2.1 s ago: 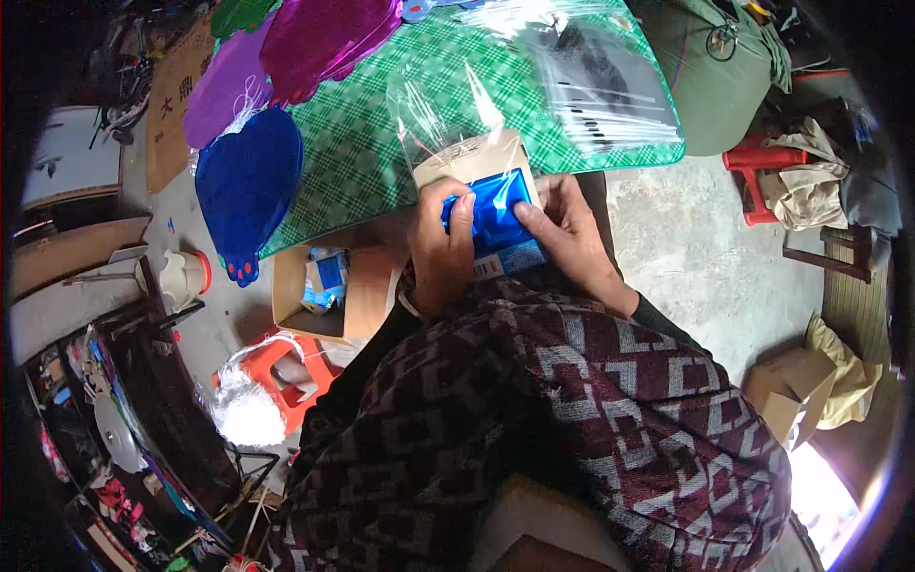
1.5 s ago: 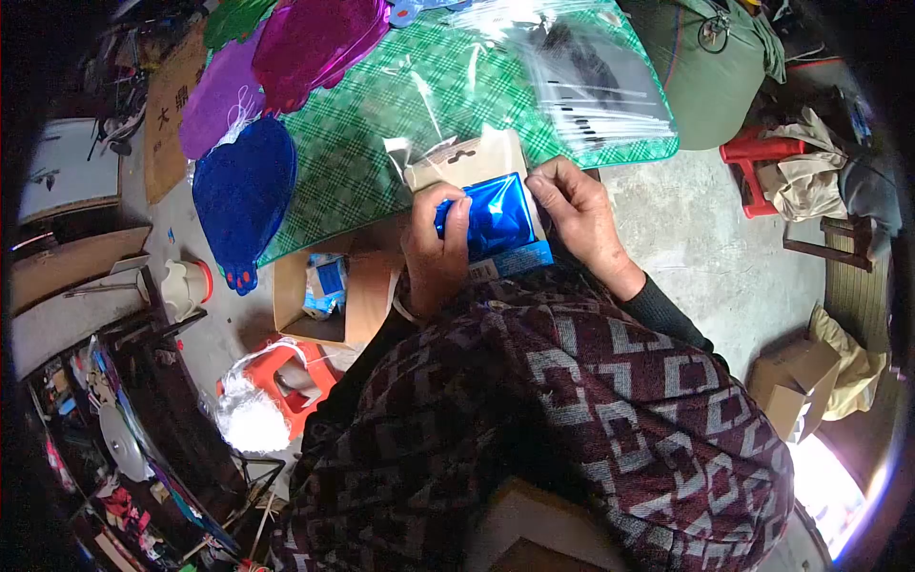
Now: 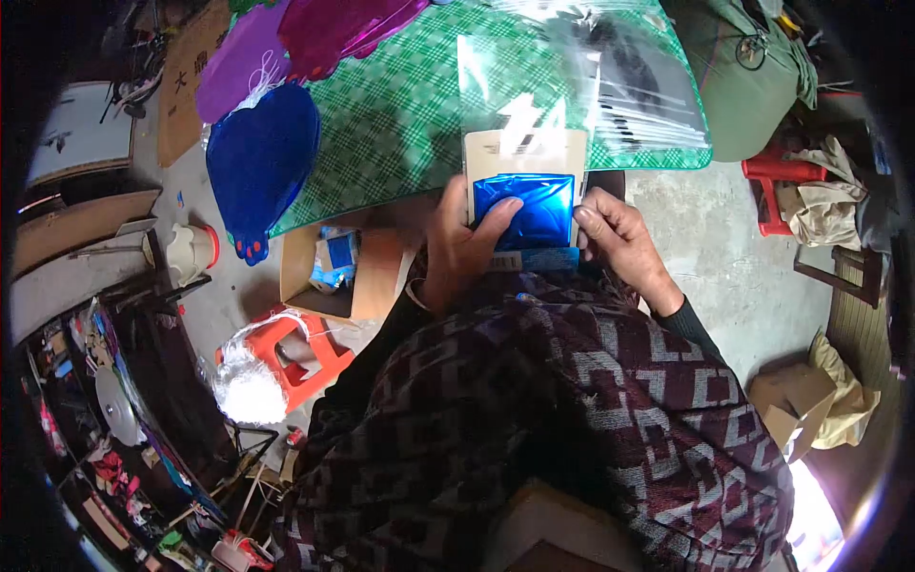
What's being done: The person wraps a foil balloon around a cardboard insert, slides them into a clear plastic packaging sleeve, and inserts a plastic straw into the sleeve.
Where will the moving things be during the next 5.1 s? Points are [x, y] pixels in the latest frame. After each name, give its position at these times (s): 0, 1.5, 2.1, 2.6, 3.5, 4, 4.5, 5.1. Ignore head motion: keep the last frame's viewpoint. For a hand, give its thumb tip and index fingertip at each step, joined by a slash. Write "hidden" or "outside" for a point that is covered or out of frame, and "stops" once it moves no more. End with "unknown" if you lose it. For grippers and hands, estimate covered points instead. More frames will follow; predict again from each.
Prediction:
cardboard insert with blue foil balloon: [525, 200] [510, 187] [538, 112] [555, 95] [556, 84] [561, 100] [501, 21] [505, 35]
clear plastic packaging sleeve: [526, 129] [503, 150] [546, 75] [578, 54] [583, 59] [598, 90] outside outside
left hand: [510, 208]/[488, 183] [485, 213]/[486, 223] [516, 166]/[527, 142] [512, 136]/[504, 116] [491, 102]/[492, 101] [461, 89]/[469, 87] [426, 65]/[431, 66] [449, 98]/[445, 88]
right hand: [574, 215]/[581, 234] [556, 234]/[563, 236] [568, 169]/[569, 172] [590, 109]/[576, 95] [588, 109]/[563, 94] [708, 65]/[615, 21] [679, 55]/[589, 11] [569, 66]/[543, 64]

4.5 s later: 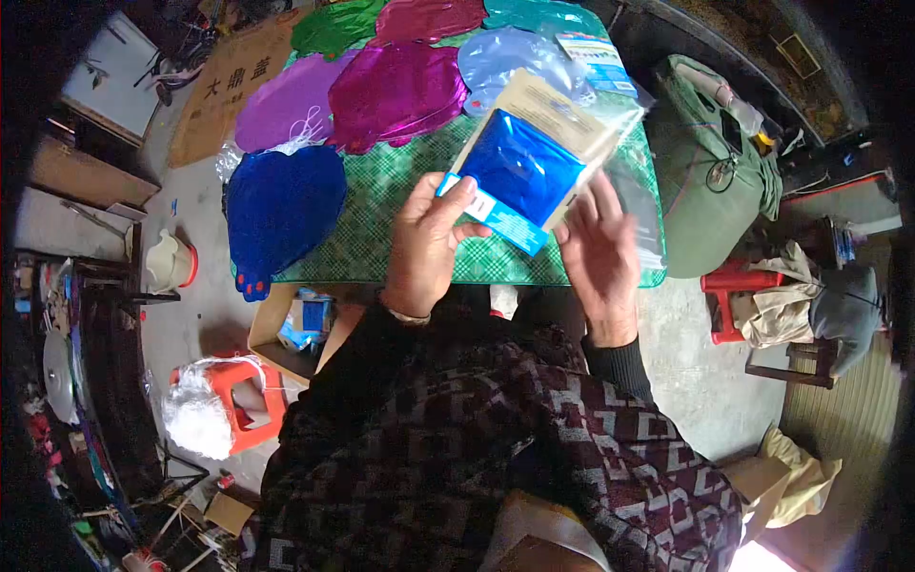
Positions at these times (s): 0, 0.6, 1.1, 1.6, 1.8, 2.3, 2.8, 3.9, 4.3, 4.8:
cardboard insert with blue foil balloon: [525, 160] [524, 172] [517, 179] [506, 173] [509, 174] [511, 173] [515, 172] [514, 163] [517, 160] [506, 173]
clear plastic packaging sleeve: [548, 133] [537, 135] [524, 143] [511, 137] [512, 138] [516, 139] [517, 142] [517, 133] [519, 133] [507, 154]
left hand: [462, 183]/[464, 183] [472, 213]/[470, 204] [475, 230]/[477, 217] [472, 225]/[473, 213] [476, 226]/[479, 212] [478, 225]/[484, 208] [486, 220]/[483, 216] [486, 210]/[483, 210] [490, 209]/[488, 207] [480, 216]/[482, 214]
right hand: [646, 204]/[589, 163] [564, 204]/[545, 199] [561, 219]/[545, 216] [527, 234]/[521, 219] [530, 234]/[524, 219] [532, 230]/[527, 217] [534, 227]/[531, 221] [535, 219]/[527, 223] [538, 217]/[531, 226] [532, 228]/[524, 229]

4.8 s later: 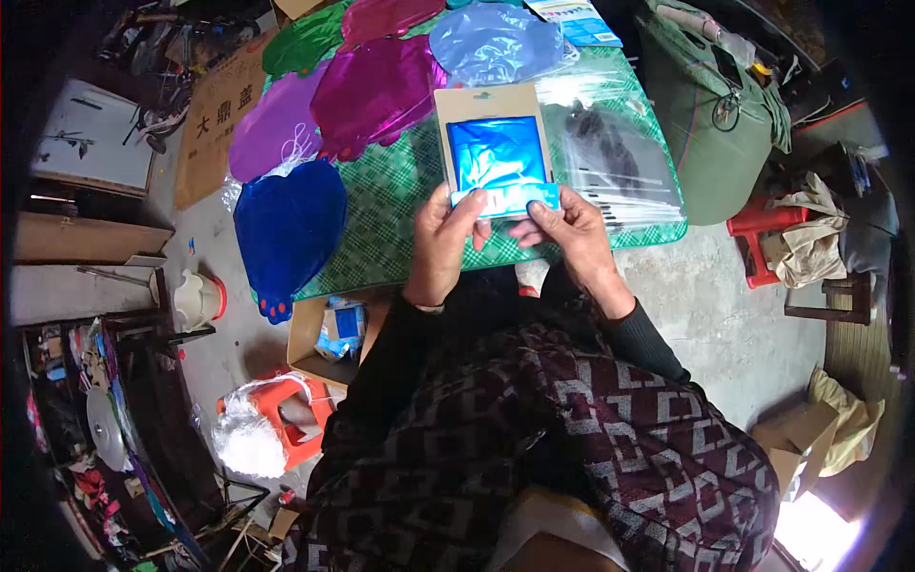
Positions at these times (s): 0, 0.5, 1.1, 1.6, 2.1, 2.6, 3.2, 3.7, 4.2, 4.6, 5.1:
cardboard insert with blue foil balloon: [496, 150] [508, 139] [508, 137] [495, 137] [480, 108] [478, 108] [463, 109] [439, 103] [426, 105] [416, 102] [395, 108]
clear plastic packaging sleeve: [492, 130] [507, 124] [505, 124] [492, 127] [480, 102] [476, 102] [461, 103] [438, 99] [426, 101] [416, 99] [395, 108]
left hand: [478, 199]/[481, 197] [481, 203]/[487, 194] [486, 205]/[485, 205] [495, 200]/[491, 181] [509, 177]/[508, 161] [491, 177]/[492, 164] [484, 185]/[474, 166] [466, 168]/[468, 165] [448, 143]/[434, 142] [441, 143]/[426, 146] [423, 143]/[404, 131]
right hand: [534, 202]/[527, 203] [544, 202]/[537, 198] [547, 200]/[541, 204] [555, 190]/[543, 195] [519, 181]/[516, 180] [505, 166]/[517, 149] [501, 153]/[520, 133] [500, 142]/[518, 113] [478, 146]/[492, 144] [467, 154]/[483, 159] [462, 166]/[472, 163]

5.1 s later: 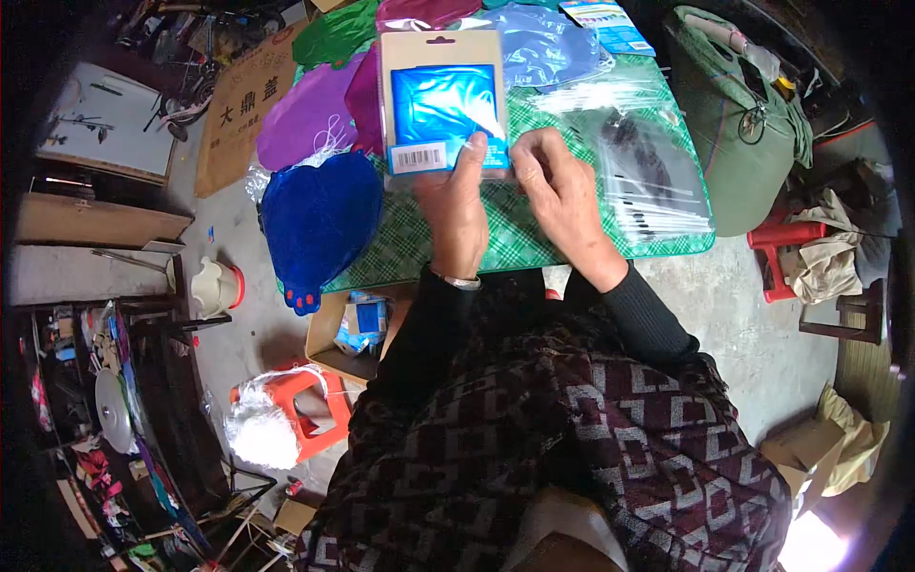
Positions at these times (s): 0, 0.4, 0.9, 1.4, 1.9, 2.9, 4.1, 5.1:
cardboard insert with blue foil balloon: [445, 103] [490, 103] [533, 125] [532, 131] [531, 137] [545, 193] [539, 206] [531, 215]
clear plastic packaging sleeve: [445, 103] [489, 100] [533, 122] [532, 128] [531, 134] [545, 192] [539, 206] [531, 215]
left hand: [473, 140]/[453, 127] [498, 164]/[494, 152] [488, 187]/[490, 184] [500, 196]/[493, 207] [502, 204]/[505, 199] [515, 243]/[520, 256] [514, 267]/[526, 273] [517, 274]/[525, 290]
right hand: [511, 166]/[520, 164] [536, 181]/[542, 184] [552, 199]/[553, 197] [560, 201]/[561, 203] [562, 202]/[561, 207] [573, 243]/[577, 264] [570, 250]/[577, 255] [533, 268]/[535, 229]

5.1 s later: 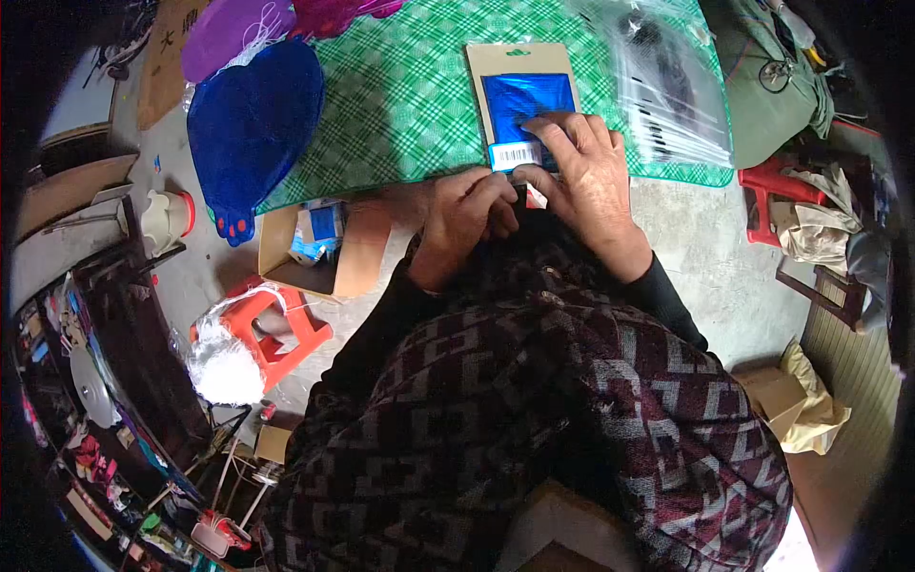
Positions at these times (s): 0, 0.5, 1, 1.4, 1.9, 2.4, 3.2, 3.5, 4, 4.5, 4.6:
cardboard insert with blue foil balloon: [525, 107] [528, 103] [543, 86] [540, 85] [543, 93] [542, 95] [546, 100] [540, 100] [528, 105] stops
clear plastic packaging sleeve: [525, 107] [528, 103] [543, 86] [540, 85] [543, 93] [542, 95] [546, 100] [540, 100] [528, 105] stops
left hand: [502, 181]/[510, 201] [501, 195]/[499, 199] [509, 137]/[549, 66] [517, 142]/[538, 70] [532, 148]/[547, 72] [548, 153]/[585, 83] [559, 134]/[594, 85] [554, 106]/[591, 94] [547, 111]/[578, 97] [563, 111]/[580, 98] [565, 109]/[584, 99]
right hand: [522, 174]/[529, 126] [554, 187]/[546, 157] [573, 161]/[585, 123] [552, 151]/[561, 100] [590, 161]/[600, 122] [579, 148]/[591, 110] [593, 159]/[600, 126] [592, 153]/[598, 123] [591, 148]/[598, 118] [576, 164]/[582, 132] [579, 164]/[585, 132]

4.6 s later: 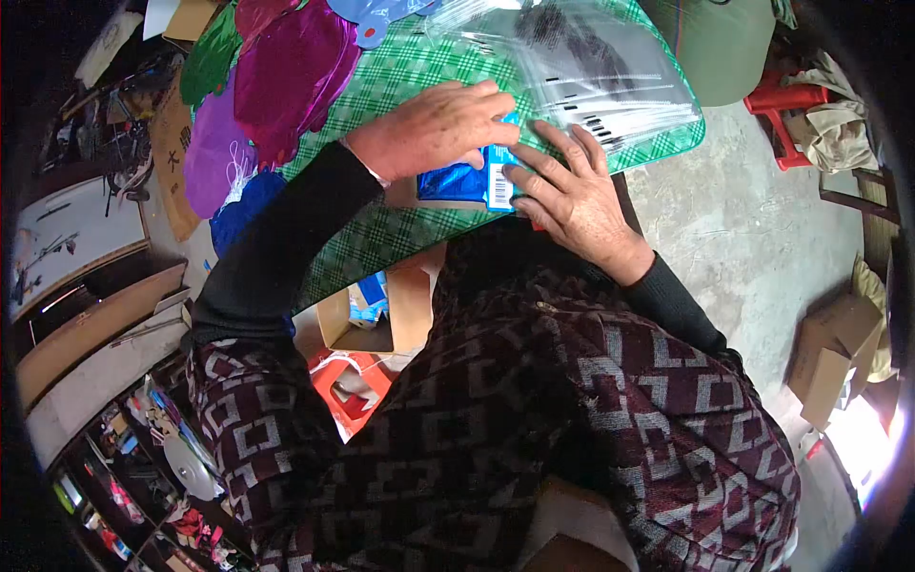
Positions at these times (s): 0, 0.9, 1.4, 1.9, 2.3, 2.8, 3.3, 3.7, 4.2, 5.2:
cardboard insert with blue foil balloon: [452, 163] [455, 163] [454, 167] [451, 169] [448, 167] [452, 169] [444, 172] [389, 197] [346, 184] [348, 206]
clear plastic packaging sleeve: [452, 163] [455, 163] [454, 167] [451, 169] [448, 167] [452, 169] [444, 172] [386, 198] [342, 179] [343, 201]
left hand: [486, 154]/[500, 134] [484, 150]/[498, 141] [478, 145]/[479, 147] [466, 151]/[469, 153] [473, 208]/[473, 132] [473, 212]/[461, 126] [464, 202]/[440, 124] [376, 282]/[334, 258] [281, 272]/[308, 149] [285, 241]/[349, 154]
right hand: [520, 199]/[513, 166] [528, 190]/[519, 166] [528, 190]/[517, 168] [518, 165]/[501, 134] [514, 193]/[484, 143] [518, 235]/[473, 190] [519, 226]/[466, 196] [464, 242]/[421, 204] [399, 284]/[358, 230] [401, 296]/[365, 308]

